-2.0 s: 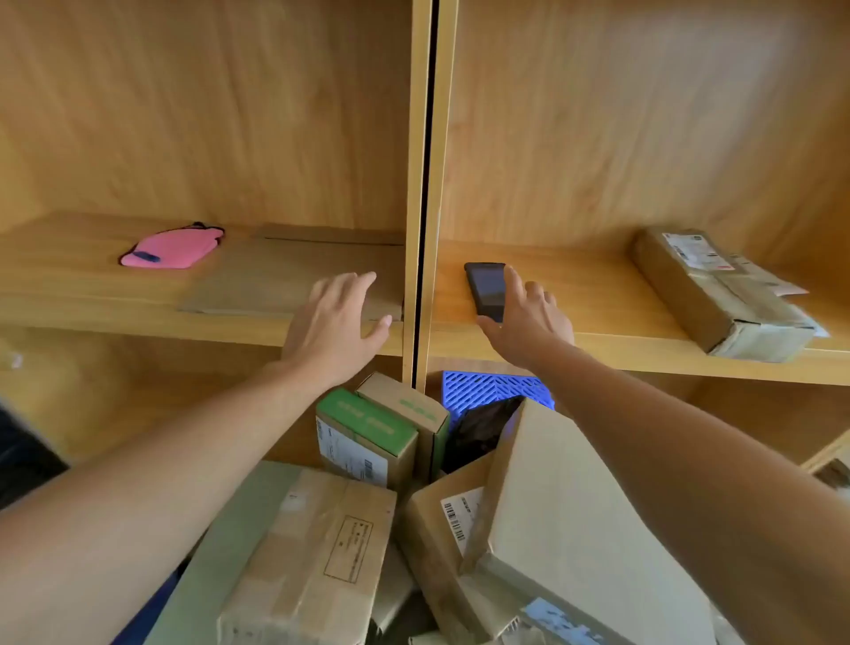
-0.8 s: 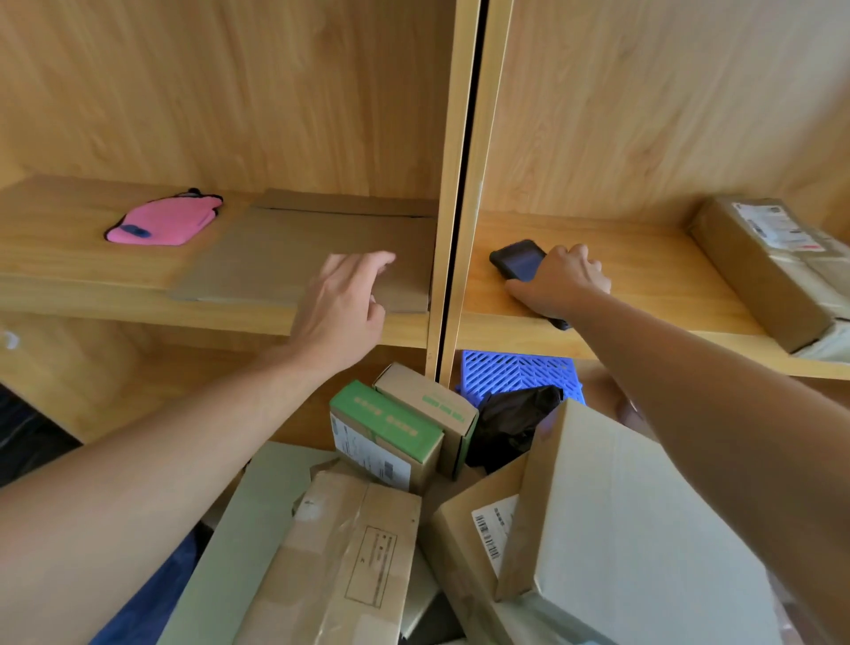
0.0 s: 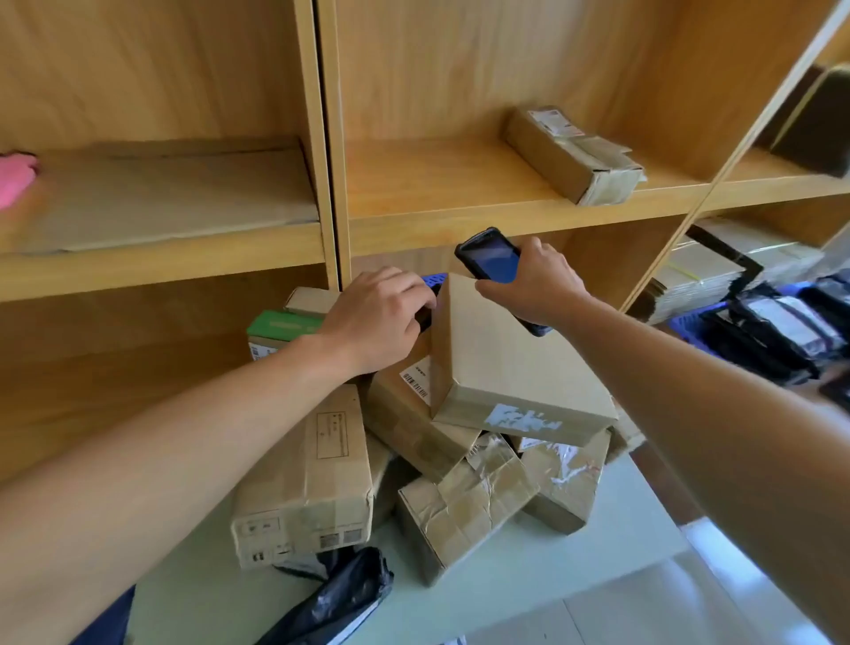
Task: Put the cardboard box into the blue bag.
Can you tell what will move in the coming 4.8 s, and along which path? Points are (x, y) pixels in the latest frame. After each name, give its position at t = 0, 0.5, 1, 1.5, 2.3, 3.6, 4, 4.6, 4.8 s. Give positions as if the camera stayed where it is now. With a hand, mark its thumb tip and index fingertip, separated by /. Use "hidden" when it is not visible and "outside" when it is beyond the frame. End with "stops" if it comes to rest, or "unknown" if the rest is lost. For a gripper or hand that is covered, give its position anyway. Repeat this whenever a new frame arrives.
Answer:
black handheld phone scanner: (499, 269) (617, 358) (658, 406) (678, 418) (656, 403) (566, 413) (470, 402) outside outside
large flat cardboard box: (511, 366) (496, 344) (473, 340) (464, 333) (425, 285) (361, 314) (277, 307) outside outside
left hand: (405, 313)/(425, 305) (529, 445)/(569, 385) (512, 433)/(591, 399) (517, 448)/(585, 391) (538, 352)/(567, 288) (467, 300)/(534, 244) (332, 303)/(417, 233) outside outside
right hand: (478, 282)/(520, 257) (592, 376)/(638, 349) (640, 426)/(676, 397) (659, 440)/(691, 405) (639, 431)/(668, 391) (561, 446)/(583, 394) (455, 442)/(490, 373) outside outside

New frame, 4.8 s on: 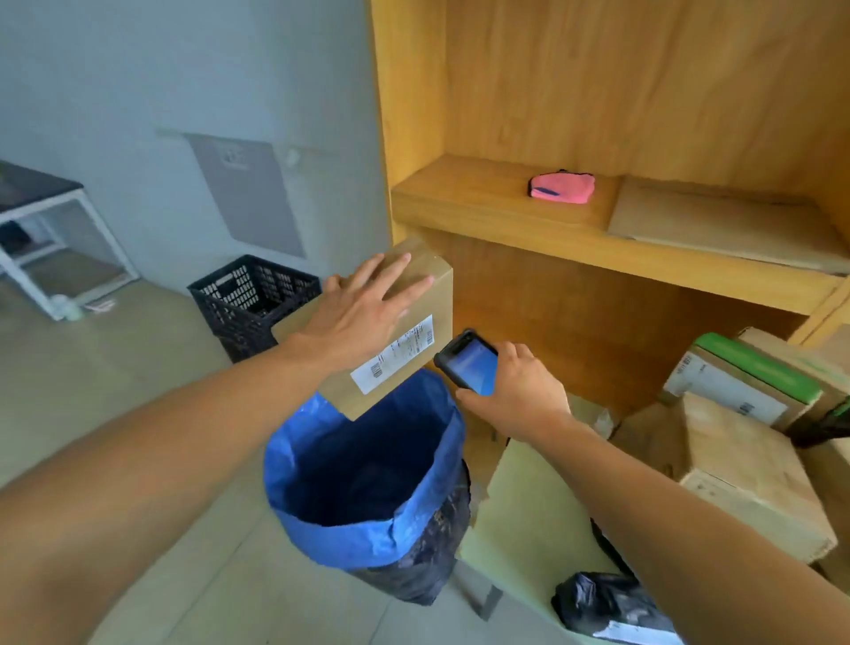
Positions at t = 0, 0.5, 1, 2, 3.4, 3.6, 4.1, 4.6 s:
black handheld phone scanner: (473, 367) (398, 325) (395, 317) (408, 406) (571, 360) (721, 421) outside outside
large flat cardboard box: (372, 332) (305, 332) (319, 318) (385, 463) hidden hidden hidden hidden
long taped cardboard box with stamp: (744, 472) (744, 472) (744, 472) (744, 472) (744, 472) (744, 472) (735, 468) (726, 470)
left hand: (395, 309)/(424, 275) (317, 312)/(339, 279) (323, 295)/(340, 267) (366, 411)/(374, 395) (525, 318)/(558, 284) (652, 366)/(700, 326) (739, 555)/(824, 505) (666, 505)/(789, 540)
right hand: (457, 386)/(495, 353) (384, 342)/(418, 314) (378, 327)/(414, 307) (395, 413)/(422, 393) (539, 372)/(603, 355) (680, 428)/(769, 416) outside outside

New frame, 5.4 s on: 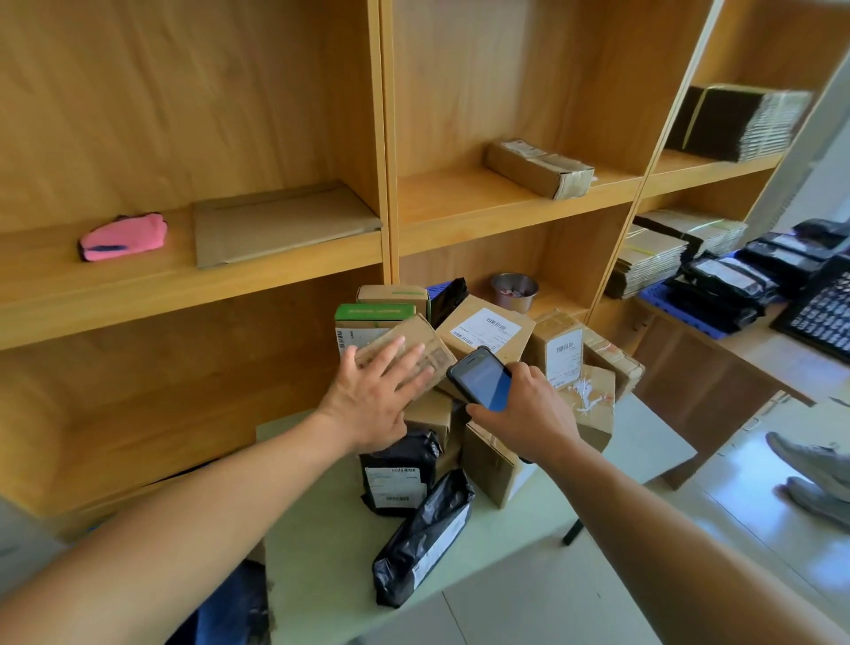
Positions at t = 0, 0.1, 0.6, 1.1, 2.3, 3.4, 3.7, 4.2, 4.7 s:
black handheld phone scanner: (485, 382) (484, 375) (468, 405) (455, 429) (260, 458) (80, 602) (126, 590) (89, 598) (90, 570)
long taped cardboard box with stamp: (405, 362) (394, 349) (371, 360) (349, 371) (108, 491) outside outside outside outside
left hand: (405, 413)/(427, 363) (402, 384)/(416, 336) (378, 342)/(392, 300) (355, 354)/(369, 310) (148, 466)/(181, 407) outside/(78, 629) outside/(127, 621) outside/(59, 609) (12, 589)/(43, 515)
right hand: (467, 403)/(504, 370) (467, 399)/(503, 366) (455, 430)/(488, 395) (446, 456)/(472, 417) (243, 494)/(285, 428) (58, 635)/(105, 567) (110, 618)/(142, 559) (70, 628)/(113, 557) (52, 615)/(127, 544)

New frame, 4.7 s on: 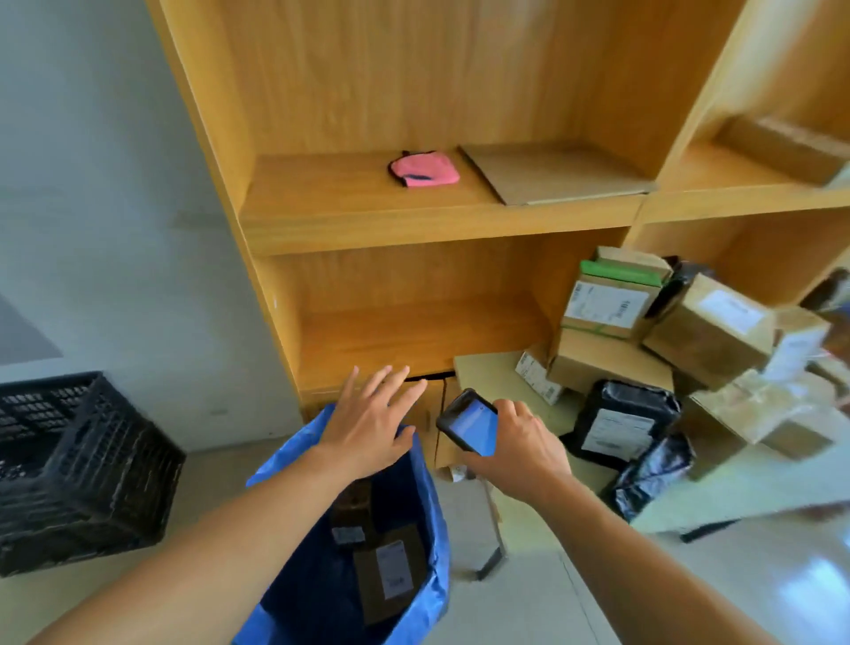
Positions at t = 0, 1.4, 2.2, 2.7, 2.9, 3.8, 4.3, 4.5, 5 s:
black handheld phone scanner: (474, 426) (830, 368) (844, 359) (838, 364) (837, 361) outside outside outside (757, 333)
squarish cardboard box with white label: (713, 330) (731, 320) (712, 329) (703, 331) (712, 329) (746, 308) (759, 304) (758, 306) (673, 305)
left hand: (412, 425)/(419, 379) (774, 350)/(779, 301) (752, 348)/(714, 289) (703, 348)/(699, 296) (713, 344)/(708, 294) (724, 339)/(733, 284) (742, 341)/(741, 283) (736, 348)/(736, 288) (651, 364)/(641, 297)
right hand: (460, 449)/(491, 415) (815, 383)/outside (836, 374)/outside (831, 378)/outside (829, 376)/outside outside outside outside (756, 353)/(763, 318)

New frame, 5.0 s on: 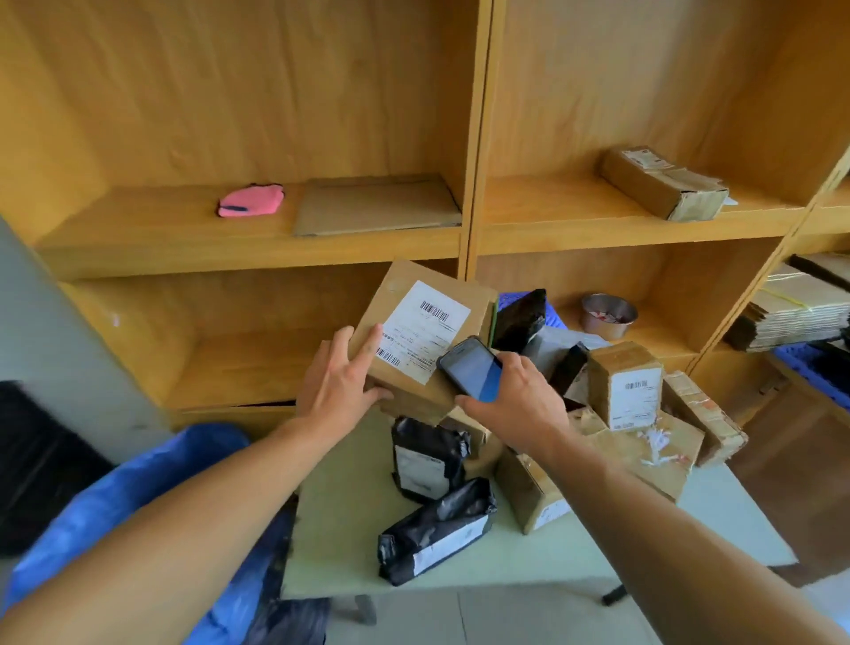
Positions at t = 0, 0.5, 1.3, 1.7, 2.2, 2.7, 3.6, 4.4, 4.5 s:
black handheld phone scanner: (475, 372) (161, 421) (98, 454) (121, 490) (155, 509) (121, 489) outside (141, 440) (199, 438)
squarish cardboard box with white label: (422, 339) (142, 410) (127, 486) (194, 544) (188, 562) (183, 612) stops
left hand: (388, 401)/(373, 329) (40, 492)/(0, 428) (29, 552)/(1, 501) (110, 584)/(104, 538) (126, 604)/(118, 559) (74, 579)/(72, 537) outside (37, 423)/(55, 378) (97, 420)/(114, 372)
right hand: (457, 394)/(497, 356) (131, 452)/(194, 402) (75, 477)/(124, 428) (109, 513)/(140, 473) (142, 529)/(171, 493) (101, 509)/(144, 466) outside/(36, 419) (100, 465)/(180, 426) (164, 460)/(236, 423)

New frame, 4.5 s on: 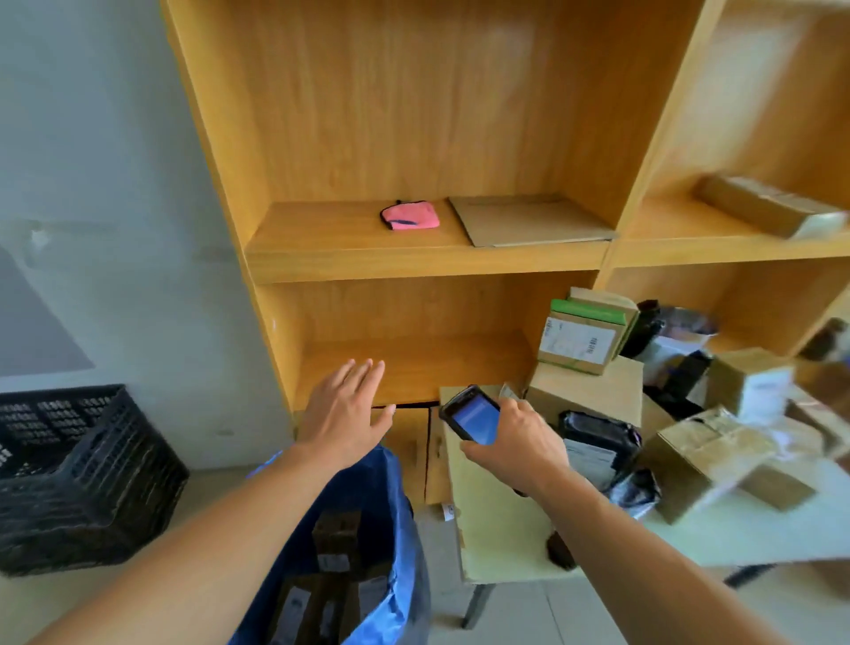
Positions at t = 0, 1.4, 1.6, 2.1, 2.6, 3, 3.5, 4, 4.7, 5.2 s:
black handheld phone scanner: (475, 419) (667, 373) (666, 367) (672, 369) (685, 369) (693, 374) (624, 386) (484, 409) (328, 445) (309, 452)
small cardboard box with green top: (580, 335) (594, 329) (589, 330) (593, 334) (622, 313) (628, 320) (547, 354) (394, 392) (223, 465) (241, 483)
left hand: (392, 402)/(377, 363) (578, 327)/(587, 295) (578, 335)/(587, 303) (577, 329)/(589, 307) (605, 315)/(609, 276) (612, 323)/(617, 282) (537, 361)/(529, 323) (384, 401)/(364, 360) (213, 481)/(179, 444) (229, 499)/(203, 462)
right hand: (459, 436)/(497, 407) (653, 379)/(681, 369) (653, 372)/(680, 362) (660, 375)/(685, 365) (677, 379)/(700, 378) (685, 381)/(708, 375) (621, 398)/(635, 376) (479, 430)/(495, 398) (318, 472)/(343, 421) (301, 474)/(325, 431)

